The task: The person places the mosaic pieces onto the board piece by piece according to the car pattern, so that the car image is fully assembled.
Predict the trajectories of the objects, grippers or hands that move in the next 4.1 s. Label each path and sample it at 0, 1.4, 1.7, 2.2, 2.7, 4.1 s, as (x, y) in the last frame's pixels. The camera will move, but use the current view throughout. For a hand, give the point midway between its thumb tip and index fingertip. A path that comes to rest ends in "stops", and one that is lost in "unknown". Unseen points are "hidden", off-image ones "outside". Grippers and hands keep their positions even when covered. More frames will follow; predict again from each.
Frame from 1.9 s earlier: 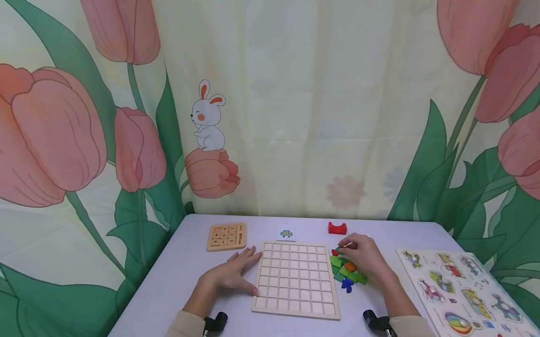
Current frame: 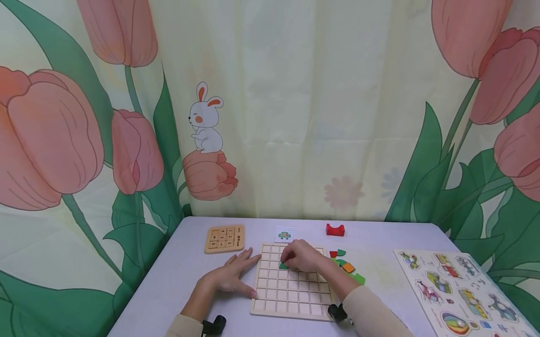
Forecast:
light green square tile: (359, 279) (359, 279) (359, 279) (358, 278) (359, 276) (329, 255)
right hand: (284, 266) (337, 254) (348, 269) (359, 281) (360, 280) (330, 255)

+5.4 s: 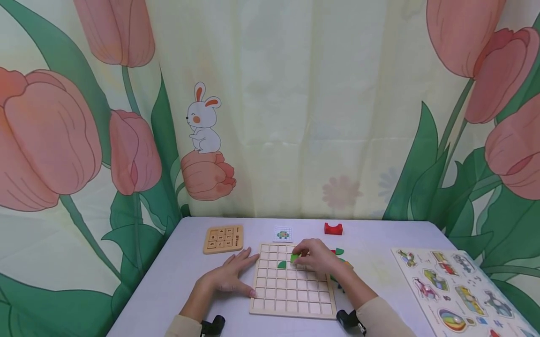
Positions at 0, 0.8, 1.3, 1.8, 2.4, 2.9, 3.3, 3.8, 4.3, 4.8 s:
right hand: (295, 260) (292, 267) (292, 268) (297, 260) (322, 243) (335, 241) (342, 247) stops

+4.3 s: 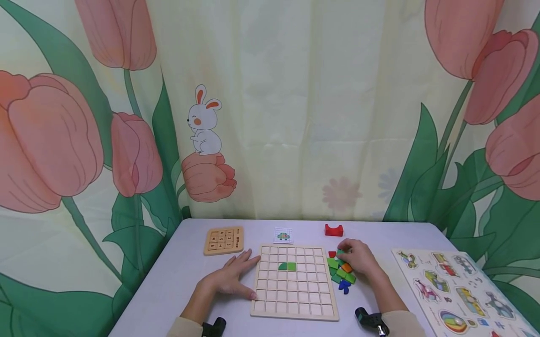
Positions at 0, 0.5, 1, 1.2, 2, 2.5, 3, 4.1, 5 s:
dark green quarter-circle tile: (340, 253) (341, 251) (333, 243) (329, 243) (306, 253) (302, 260) (302, 267) stops
right hand: (341, 254) (341, 252) (336, 242) (333, 240) (310, 250) (303, 257) (301, 263) (300, 269) (320, 252)

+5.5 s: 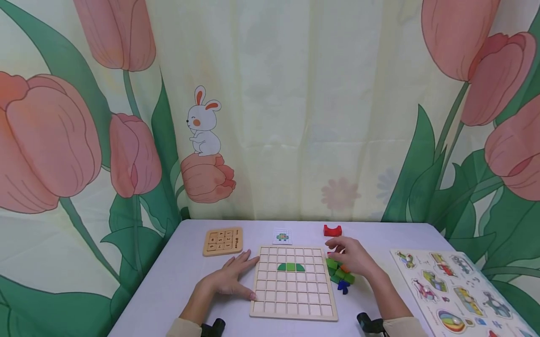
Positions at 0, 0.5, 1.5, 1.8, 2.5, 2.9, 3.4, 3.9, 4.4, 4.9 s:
dark green quarter-circle tile: hidden (339, 263) (339, 263) (340, 262) (339, 261) (332, 252) (303, 257) (284, 267) (273, 274) (272, 276)
right hand: (330, 252) (339, 259) (341, 265) (342, 265) (341, 264) (334, 256) (306, 258) (287, 268) (276, 275) (273, 277)

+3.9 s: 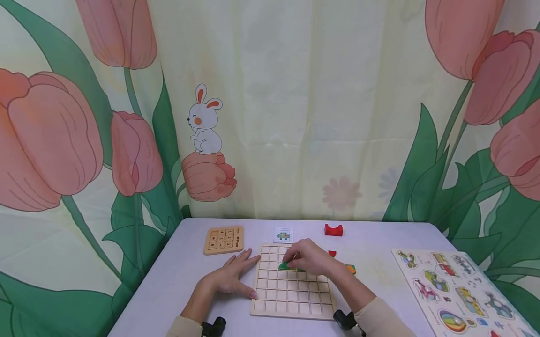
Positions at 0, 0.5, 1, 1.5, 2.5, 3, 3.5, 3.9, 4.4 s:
dark green quarter-circle tile: (284, 266) (274, 273) stops
right hand: (287, 267) (277, 274) (274, 276) (274, 278) (309, 252) (327, 248) (333, 260) (332, 265) (333, 266)

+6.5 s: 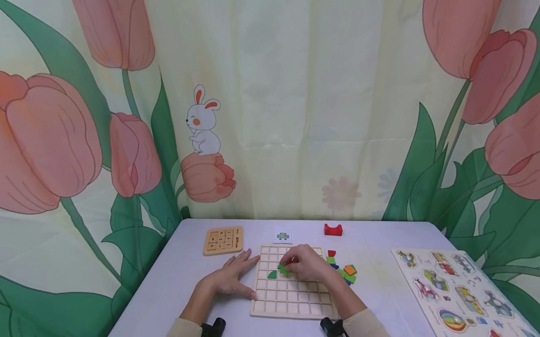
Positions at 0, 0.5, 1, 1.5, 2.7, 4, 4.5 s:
right hand: (284, 269) (280, 274) (280, 277) (281, 278) (325, 253) (350, 271) (351, 272)

